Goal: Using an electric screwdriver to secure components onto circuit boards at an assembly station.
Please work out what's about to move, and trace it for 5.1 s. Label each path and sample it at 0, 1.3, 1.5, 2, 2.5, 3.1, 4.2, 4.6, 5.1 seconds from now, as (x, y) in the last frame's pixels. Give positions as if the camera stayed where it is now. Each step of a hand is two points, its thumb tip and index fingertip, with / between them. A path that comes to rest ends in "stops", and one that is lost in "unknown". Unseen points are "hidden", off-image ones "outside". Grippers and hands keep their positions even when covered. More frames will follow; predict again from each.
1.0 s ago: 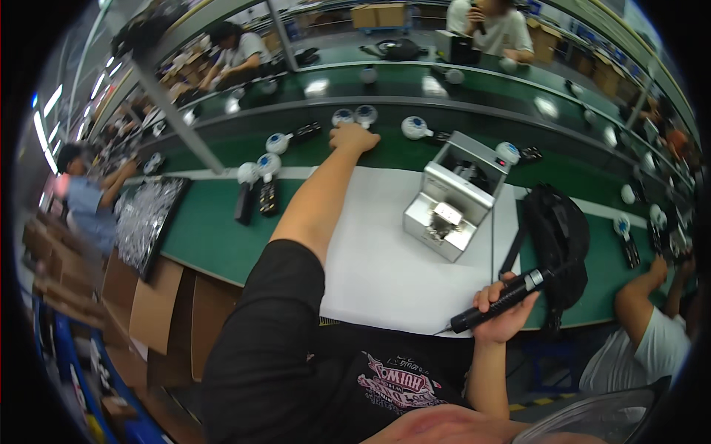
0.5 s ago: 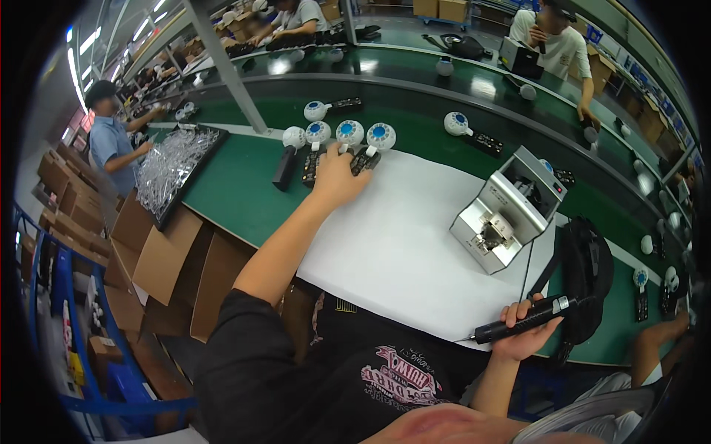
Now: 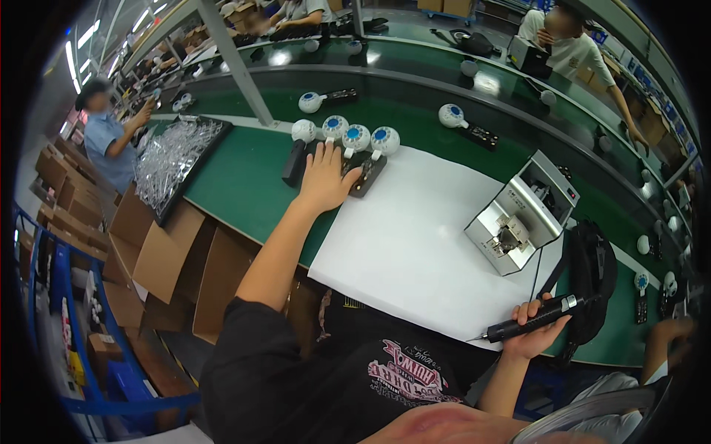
white and blue mini fan with open black handle: (349, 154) (367, 160) stops
white and blue mini fan with open black handle: (298, 152) (314, 139) (310, 144) stops
left hand: (354, 171)/(338, 148) (363, 164)/(334, 138) (360, 167)/(332, 141) (356, 166)/(335, 142) (430, 255)/(459, 230) (446, 276)/(483, 253) (420, 261)/(471, 246) (403, 250)/(463, 241) (357, 225)/(424, 225)

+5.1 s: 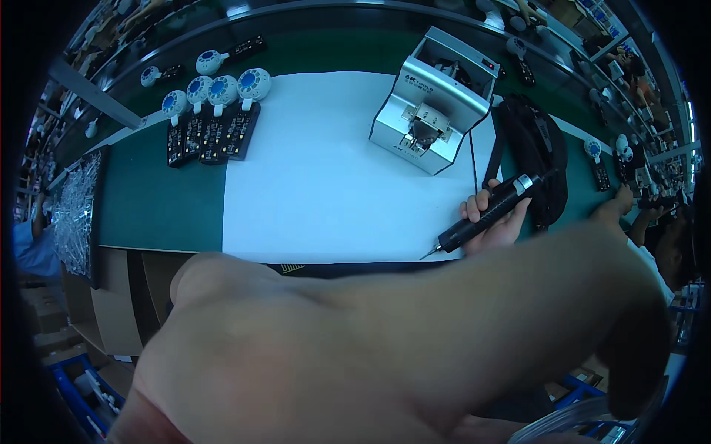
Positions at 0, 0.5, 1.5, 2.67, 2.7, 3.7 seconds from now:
black electric screwdriver: (487, 215) (488, 217) (494, 118) (444, 121) (445, 124) (431, 141)
white and blue mini fan with open black handle: (246, 110) (252, 113) (378, 180) (378, 178) (375, 181) (376, 169)
left hand: (97, 250)/(148, 198) (256, 97)/(254, 67) (365, 168)/(361, 134) (357, 169)/(360, 137) (356, 169)/(360, 137) (357, 160)/(357, 126)
right hand: (529, 199)/(493, 180) (532, 203)/(496, 184) (557, 165)/(502, 67) (513, 151)/(448, 78) (525, 157)/(457, 79) (499, 183)/(431, 89)

